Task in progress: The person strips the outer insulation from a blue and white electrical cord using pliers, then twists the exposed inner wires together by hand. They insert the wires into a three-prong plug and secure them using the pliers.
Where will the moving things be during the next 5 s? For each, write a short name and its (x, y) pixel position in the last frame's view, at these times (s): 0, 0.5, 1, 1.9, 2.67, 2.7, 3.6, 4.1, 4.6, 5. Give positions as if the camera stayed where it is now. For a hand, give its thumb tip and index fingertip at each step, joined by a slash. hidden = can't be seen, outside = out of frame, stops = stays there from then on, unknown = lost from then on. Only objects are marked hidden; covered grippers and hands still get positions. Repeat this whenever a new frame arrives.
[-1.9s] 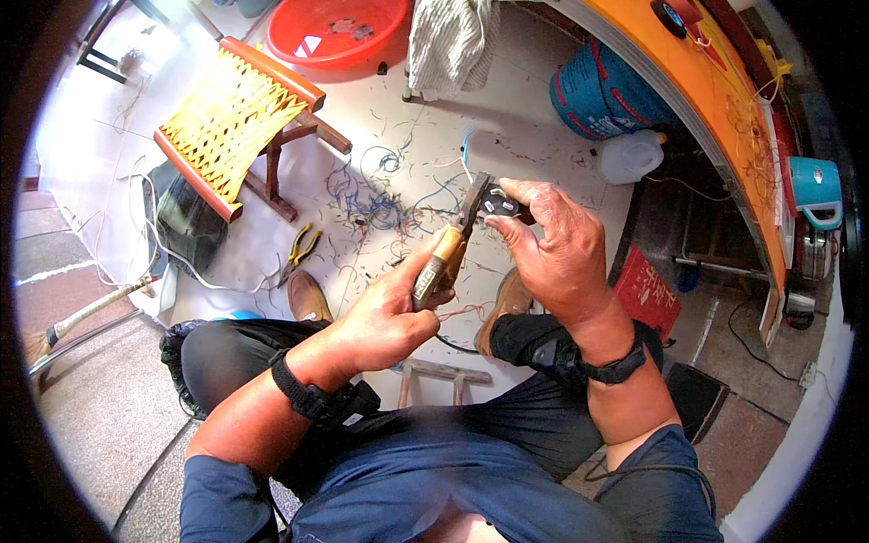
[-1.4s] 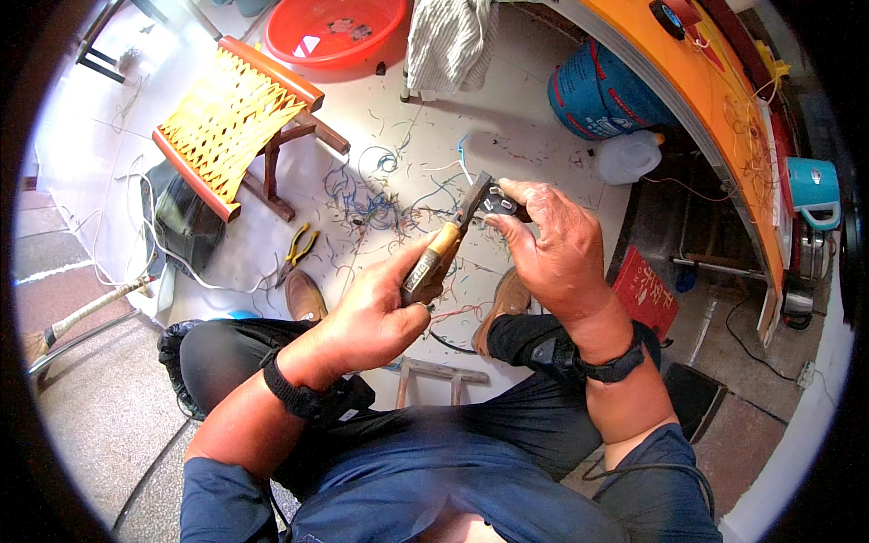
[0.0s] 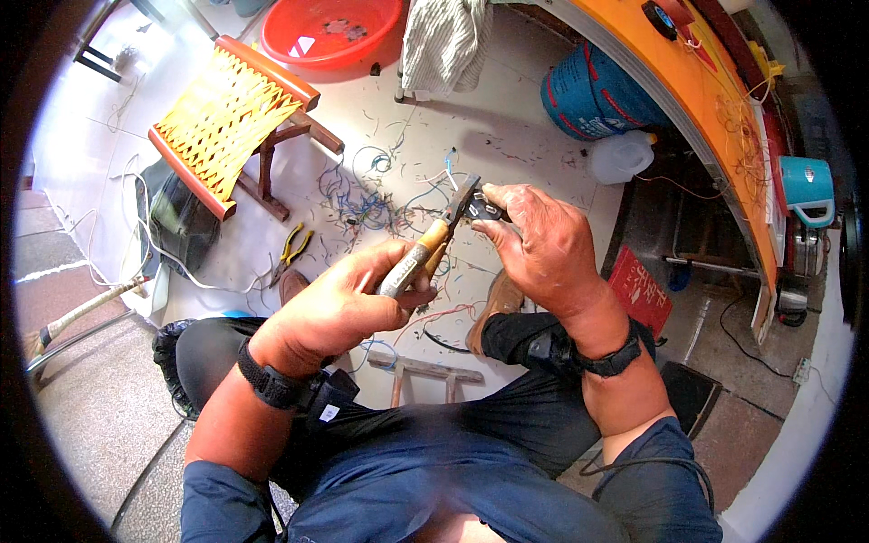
large pliers with worn yellow handles: (437, 235) (427, 247) (440, 246) (452, 243) (454, 242) (454, 243) (457, 248) (456, 246) (463, 296) (363, 241)
black three-prong plug: (483, 208) (478, 214) (489, 218) (510, 213) (507, 217) (506, 217) (499, 218) (501, 217) (495, 263) (476, 306)
short blue wire: (449, 168) (441, 177) (444, 140) (463, 146) (470, 146) (470, 143) (470, 161) (455, 151) (432, 207) (501, 140)
short white wire: (439, 179) (430, 186) (428, 144) (440, 146) (452, 144) (452, 142) (455, 165) (440, 153) (405, 243) (471, 160)
left hand: (407, 316)/(430, 281) (409, 314)/(429, 285) (413, 303)/(418, 275) (414, 320)/(446, 276) (406, 306)/(425, 285) (407, 304)/(427, 281) (431, 315)/(449, 257) (434, 303)/(427, 276) (422, 324)/(418, 303) (327, 276)/(322, 257)
right hand: (485, 227)/(489, 194) (474, 234)/(482, 202) (460, 234)/(462, 203) (478, 228)/(498, 192) (477, 233)/(498, 209) (476, 234)/(496, 209) (477, 236)/(492, 216) (486, 244)/(501, 210) (472, 231)/(458, 226) (507, 169)/(497, 171)

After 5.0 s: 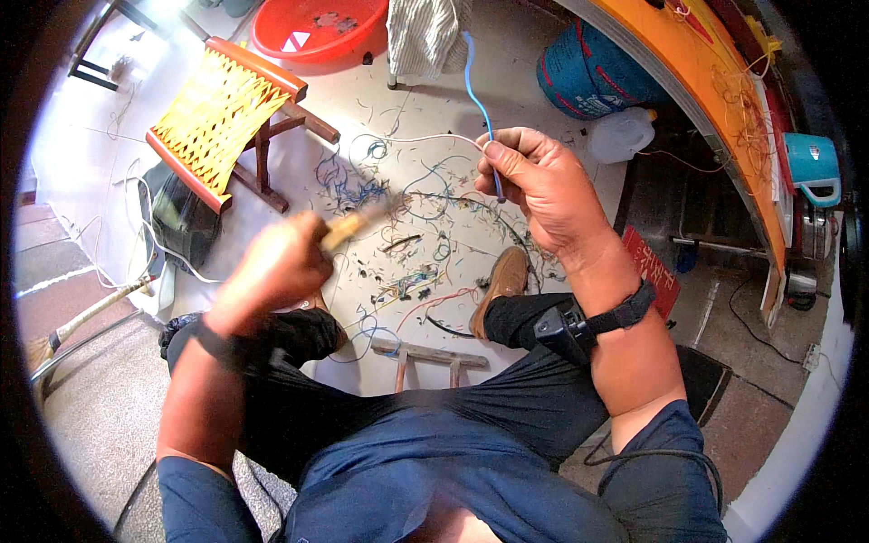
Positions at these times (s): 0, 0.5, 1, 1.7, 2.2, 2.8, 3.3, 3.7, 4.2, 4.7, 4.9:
large pliers with worn yellow handles: (350, 225) (218, 142) (210, 145) (210, 145) (210, 145) (210, 145) (219, 141) (216, 116) (376, 216) (392, 208) (392, 207)
short blue wire: (481, 114) (474, 134) (433, 138) (444, 158) (388, 168) (398, 186) (436, 165) (428, 162) (435, 166) stops
short white wire: (451, 136) (431, 150) (413, 186) (383, 204) (389, 303) (409, 197) (429, 191) (424, 179) stops
left hand: (319, 262)/(314, 244) (220, 161)/(196, 155) (373, 215)/(388, 176) (379, 221)/(381, 232) (411, 253)/(417, 271) (339, 202)/(327, 200) (215, 165)/(197, 150) (208, 146)/(208, 142) (397, 280)/(411, 249) (401, 281)/(421, 225) (387, 277)/(413, 217)
right hand: (488, 143)/(479, 146) (475, 159)/(467, 158) (440, 195)/(431, 190) (451, 191)/(438, 170) (408, 224)/(397, 221) (417, 209)/(407, 216) (439, 198)/(433, 200) (439, 189)/(434, 189) stops

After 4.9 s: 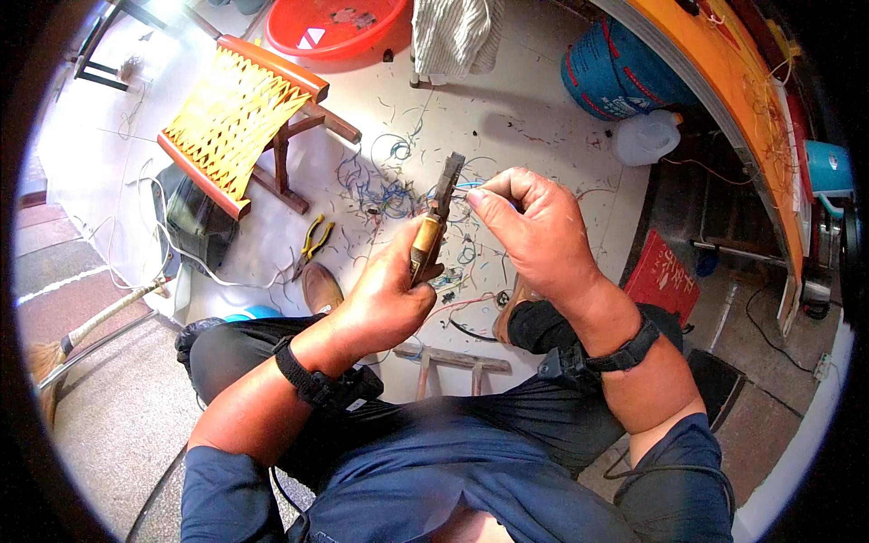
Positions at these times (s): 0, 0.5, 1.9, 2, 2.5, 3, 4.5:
large pliers with worn yellow handles: (433, 224) (443, 223) (232, 134) (231, 139) (238, 144) (235, 158) (235, 158)
short blue wire: (474, 183) (483, 186) (475, 203) (475, 199) (480, 187) (462, 212) (434, 221)
short white wire: (463, 194) (468, 200) (472, 215) (472, 219) (465, 223) (453, 254) (346, 234)
left hand: (419, 288)/(447, 226) (420, 276)/(437, 216) (228, 146)/(210, 135) (225, 154)/(207, 140) (232, 159)/(216, 145) (442, 268)/(447, 255) (426, 267)/(424, 266)
right hand: (474, 198)/(474, 206) (475, 204)/(475, 210) (484, 220)/(475, 230) (484, 224)/(477, 226) (484, 231)/(482, 226) (475, 256)/(476, 250) (458, 256)/(449, 250)

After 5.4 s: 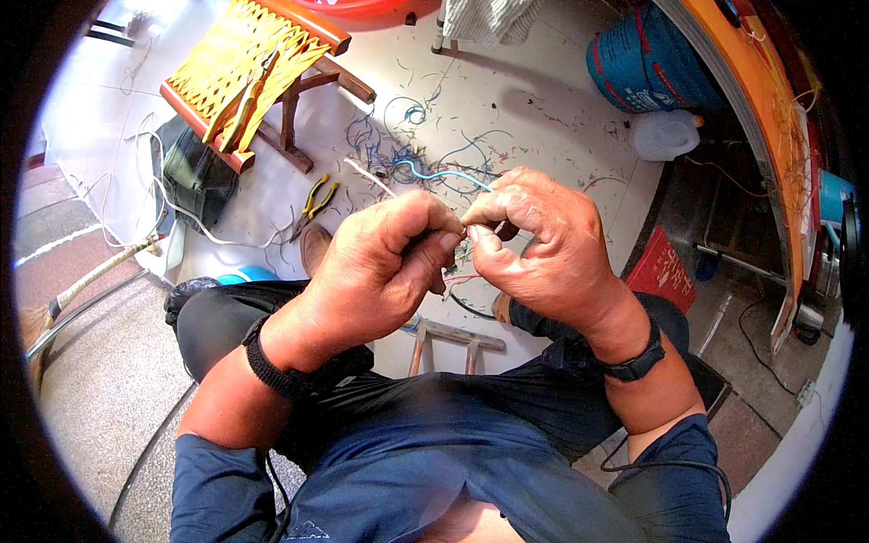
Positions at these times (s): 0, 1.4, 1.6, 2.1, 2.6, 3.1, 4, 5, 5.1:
short blue wire: (455, 174) (460, 188) (451, 190) (452, 147) (493, 150) (472, 183) (483, 178) (475, 163) (474, 172)
short white wire: (386, 187) (453, 207) (442, 214) (463, 191) (470, 204) (463, 212) (471, 219) (462, 227) (463, 232)
left hand: (454, 241)/(451, 241) (444, 246)/(433, 243) (439, 238)/(429, 239) (440, 239)/(430, 240) (435, 220)/(434, 226) (447, 223)/(447, 188) (446, 225)/(449, 212) (455, 235)/(456, 234) (456, 240)/(458, 238)
right hand: (483, 234)/(480, 222) (473, 237)/(475, 227) (469, 235)/(466, 229) (504, 187)/(488, 187) (491, 198)/(478, 191) (480, 224)/(478, 228) (489, 228)/(489, 222) (480, 241)/(475, 216) (479, 242)/(475, 218)

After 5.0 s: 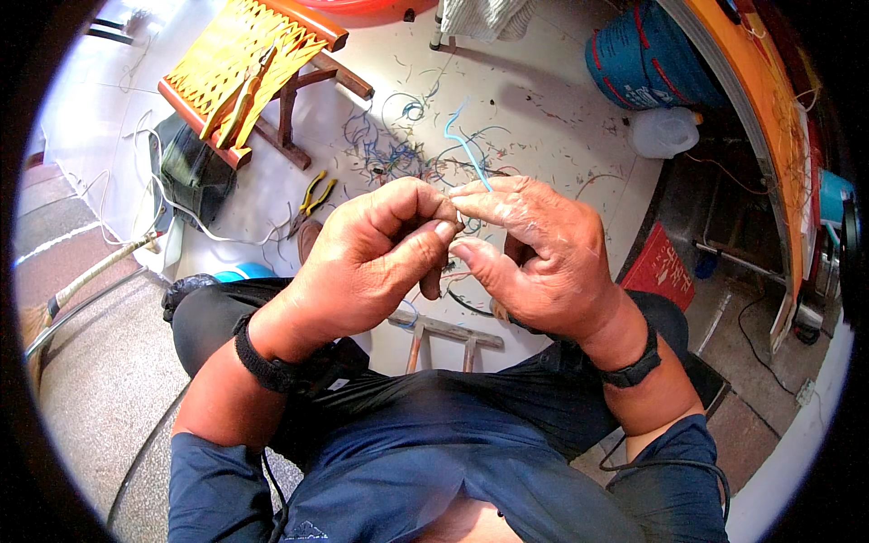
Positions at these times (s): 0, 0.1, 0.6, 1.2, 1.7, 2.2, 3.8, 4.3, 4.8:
short blue wire: (471, 156) (470, 165) (469, 169) (508, 134) (565, 106) (620, 109) (620, 162) (500, 175) hidden
short white wire: (458, 220) (459, 225) (472, 218) (494, 196) (534, 171) (563, 162) (604, 192) hidden hidden
bare copper wire strand: hidden hidden hidden (464, 230) (469, 223) (473, 211) (304, 171) (674, 78) (806, 105)
left hand: (451, 228)/(452, 228) (452, 233)/(453, 231) (458, 237)/(457, 241) (453, 238)/(449, 244) (440, 247)/(433, 254) (402, 250)/(401, 257) (285, 183)/(290, 181) (669, 97)/(665, 92) (809, 101)/(800, 85)
right hand: (476, 235)/(471, 209) (475, 235)/(471, 211) (488, 224)/(496, 211) (535, 165)/(533, 169) (591, 131)/(595, 137) (639, 127)/(638, 134) (622, 164)/(622, 166) (510, 223)/(506, 215) (490, 221)/(471, 209)

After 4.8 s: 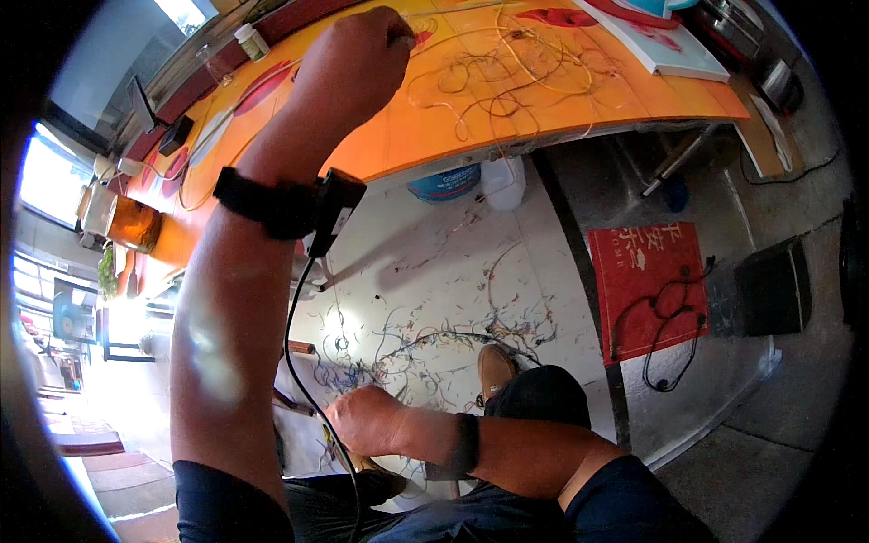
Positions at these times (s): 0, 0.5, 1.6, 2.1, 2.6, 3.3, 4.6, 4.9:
short blue wire: hidden hidden (298, 406) (287, 418) (290, 417) (293, 424) stops
bare copper wire strand: (424, 41) (467, 29) hidden hidden hidden hidden hidden hidden
left hand: (409, 40)/(400, 41) (451, 12)/(439, 8) (290, 413)/(300, 413) (283, 424)/(291, 426) (282, 425)/(291, 428) (291, 430)/(297, 430) stops
right hand: (338, 422)/(336, 417) (345, 433)/(339, 420) (306, 411)/(304, 397) (290, 412)/(287, 402) (303, 412)/(296, 399) (292, 418)/(296, 418) stops

